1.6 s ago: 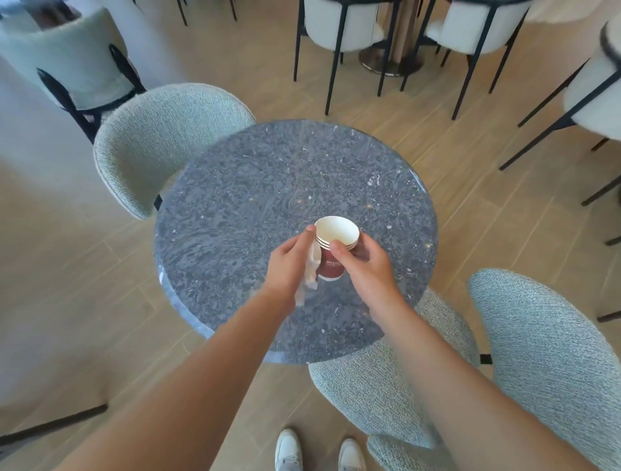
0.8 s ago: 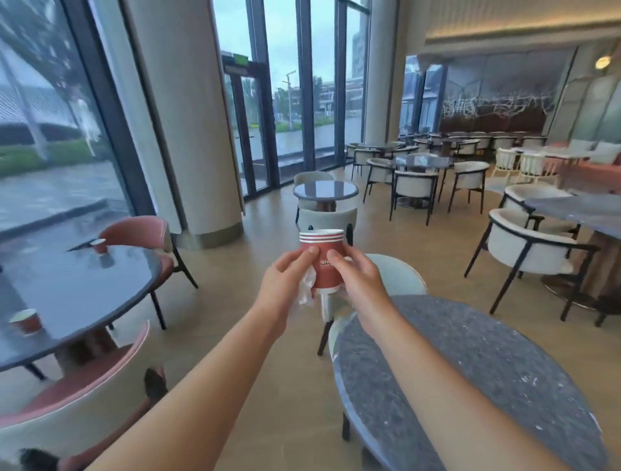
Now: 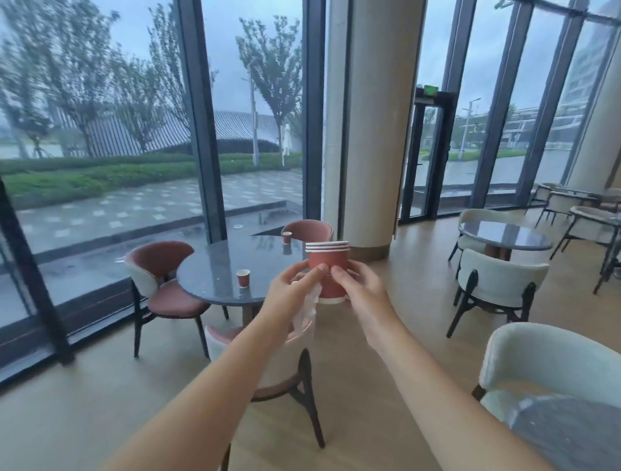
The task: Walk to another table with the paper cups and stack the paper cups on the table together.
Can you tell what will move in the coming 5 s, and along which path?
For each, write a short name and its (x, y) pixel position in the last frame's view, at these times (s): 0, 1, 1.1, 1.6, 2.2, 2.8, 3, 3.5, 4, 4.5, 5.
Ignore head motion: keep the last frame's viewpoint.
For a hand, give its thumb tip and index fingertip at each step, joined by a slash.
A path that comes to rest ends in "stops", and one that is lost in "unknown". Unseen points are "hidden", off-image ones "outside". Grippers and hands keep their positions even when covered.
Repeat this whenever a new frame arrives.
stack of red paper cups: (328, 269) (246, 268) (234, 263) (213, 242) (218, 220) (226, 228) (230, 235) (241, 259) (241, 267) (238, 261) (238, 261)
crumpled white tissue: (307, 307) (233, 303) (222, 297) (205, 271) (212, 238) (219, 237) (224, 245) (234, 269) (234, 276) (238, 260) (239, 262)
left hand: (324, 266)/(320, 261) (245, 266)/(244, 265) (234, 262)/(234, 260) (215, 245)/(214, 245) (219, 222)/(216, 224) (223, 222)/(229, 232) (229, 234)/(232, 239) (237, 260)/(240, 263) (235, 267)/(235, 270) (237, 256)/(237, 258) (242, 258)/(242, 261)
right hand: (331, 267)/(334, 260) (254, 266)/(254, 262) (242, 263)/(243, 259) (220, 246)/(221, 242) (223, 226)/(225, 223) (233, 238)/(234, 233) (240, 240)/(236, 240) (245, 263)/(247, 261) (244, 271)/(249, 271) (240, 256)/(241, 257) (239, 259)/(238, 259)

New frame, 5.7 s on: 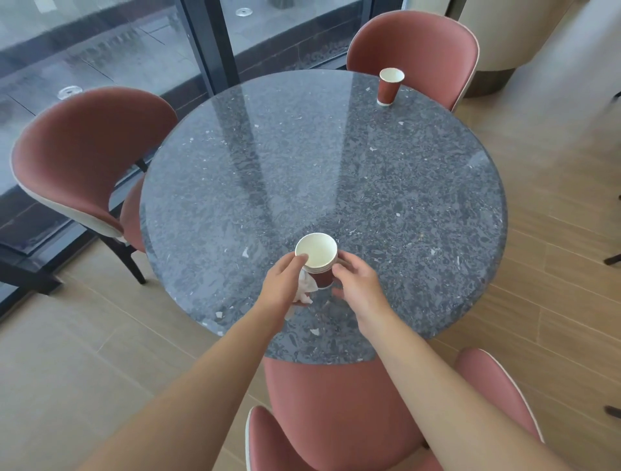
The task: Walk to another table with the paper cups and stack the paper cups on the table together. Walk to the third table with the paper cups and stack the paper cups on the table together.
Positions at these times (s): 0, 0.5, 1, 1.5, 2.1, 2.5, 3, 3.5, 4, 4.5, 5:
stack of red paper cups: (317, 258) (331, 223) (573, 237) hidden hidden hidden hidden outside outside outside outside
crumpled white tissue: (305, 287) (312, 264) (412, 280) hidden hidden hidden outside outside outside outside outside
left hand: (304, 255)/(314, 259) (319, 219)/(321, 225) (493, 185)/(469, 170) unknown
right hand: (334, 267)/(332, 251) (344, 225)/(348, 216) (507, 242)/(548, 190) unknown

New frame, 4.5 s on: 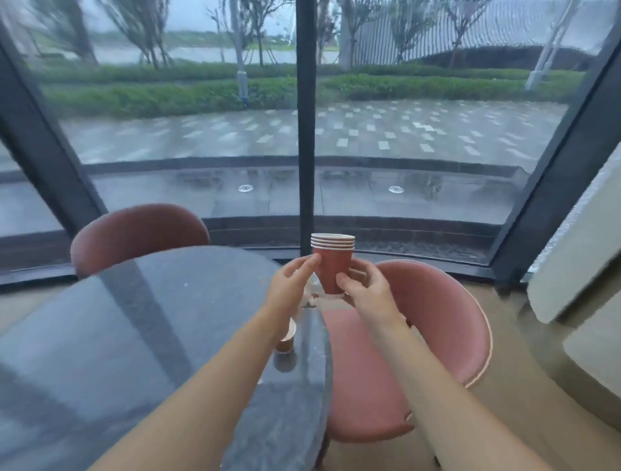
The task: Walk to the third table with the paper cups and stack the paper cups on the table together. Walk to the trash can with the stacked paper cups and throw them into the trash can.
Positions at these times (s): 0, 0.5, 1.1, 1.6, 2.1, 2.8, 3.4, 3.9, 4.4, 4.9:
stack of red paper cups: (333, 261) (265, 266) (276, 316) (275, 324) (273, 319) (238, 247) (244, 240) (239, 241) (185, 222) (28, 233)
crumpled white tissue: (310, 294) (250, 297) (264, 335) (264, 346) (258, 340) (216, 218) (233, 228) (225, 241) hidden hidden
left hand: (319, 254)/(321, 260) (249, 254)/(259, 271) (262, 311)/(268, 313) (261, 323)/(264, 320) (259, 318)/(261, 318) (218, 224)/(211, 207) (236, 220)/(244, 230) (237, 232)/(246, 232) (160, 210)/(175, 209) (7, 225)/outside
right hand: (338, 277)/(343, 263) (271, 279)/(276, 267) (279, 330)/(283, 315) (269, 334)/(280, 319) (262, 335)/(275, 314) (225, 265)/(238, 242) (222, 261)/(237, 235) (217, 264)/(231, 237) (178, 215)/(192, 207) (18, 214)/(8, 211)

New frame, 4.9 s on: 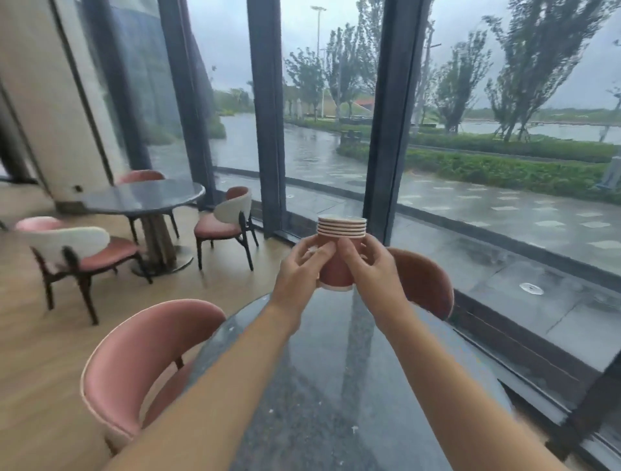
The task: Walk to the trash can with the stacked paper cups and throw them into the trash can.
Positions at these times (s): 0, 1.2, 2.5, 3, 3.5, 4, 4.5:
stack of red paper cups: (339, 253) outside outside outside outside outside outside
left hand: (334, 244)/(331, 239) outside outside outside outside outside outside
right hand: (342, 240)/(339, 236) outside outside outside outside outside outside

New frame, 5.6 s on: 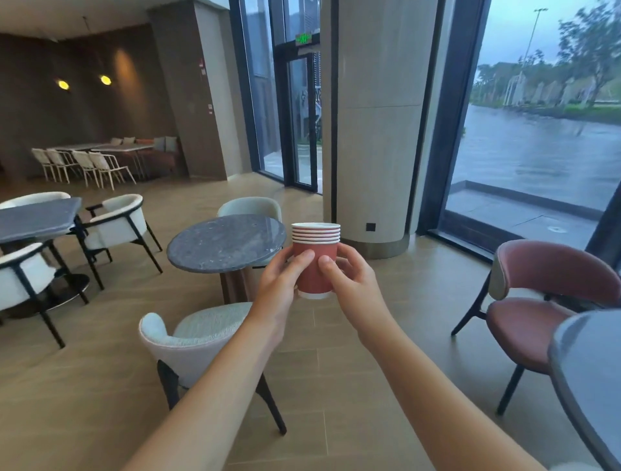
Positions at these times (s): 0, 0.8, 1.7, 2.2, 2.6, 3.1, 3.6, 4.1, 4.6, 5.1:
stack of red paper cups: (315, 259) (334, 171) (331, 142) (324, 135) (316, 132) (291, 131) (279, 128) (262, 128) (243, 126) (230, 124)
left hand: (311, 253)/(312, 243) (331, 169)/(332, 167) (330, 138)/(329, 139) (323, 131)/(321, 134) (317, 131)/(313, 133) (291, 131)/(288, 132) (279, 129)/(277, 129) (262, 128)/(261, 128) (244, 126)/(242, 126) (231, 124)/(229, 124)
right hand: (322, 257)/(323, 243) (337, 168)/(338, 164) (333, 142)/(334, 139) (325, 135)/(326, 133) (318, 132)/(317, 132) (292, 131)/(292, 130) (281, 128)/(280, 128) (263, 128)/(262, 128) (245, 126)/(244, 126) (232, 124)/(230, 124)

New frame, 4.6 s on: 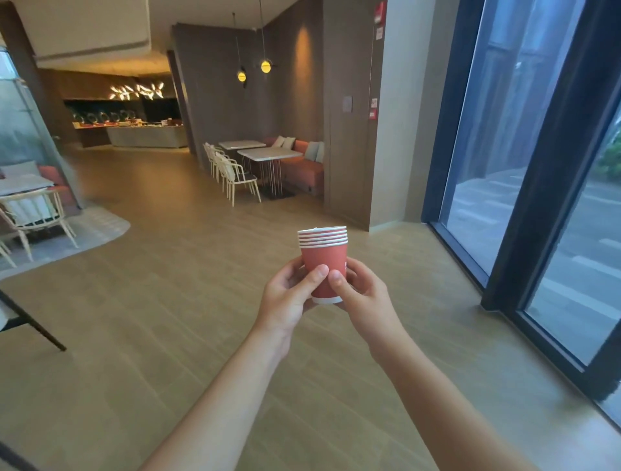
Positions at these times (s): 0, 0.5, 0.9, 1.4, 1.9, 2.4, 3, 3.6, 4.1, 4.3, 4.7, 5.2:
stack of red paper cups: (324, 263) (314, 190) (277, 163) (260, 130) (248, 131) (232, 132) (228, 130) (208, 131) (204, 135) (199, 133) (189, 134) (182, 130)
left hand: (324, 269)/(320, 258) (315, 191)/(312, 188) (278, 163)/(275, 163) (261, 131)/(258, 130) (249, 132)/(246, 131) (231, 132)/(230, 132) (228, 129)/(226, 130) (207, 132)/(206, 131) (202, 134)/(203, 135) (198, 133)/(198, 133) (187, 133)/(187, 134) (180, 128)/(181, 129)
right hand: (333, 272)/(331, 259) (320, 192)/(317, 188) (282, 165)/(279, 162) (264, 132)/(262, 131) (252, 132)/(250, 130) (235, 133)/(233, 132) (230, 130)/(229, 129) (209, 131)/(208, 131) (205, 135)/(205, 135) (201, 134)/(200, 133) (190, 134)/(190, 133) (184, 130)/(183, 130)

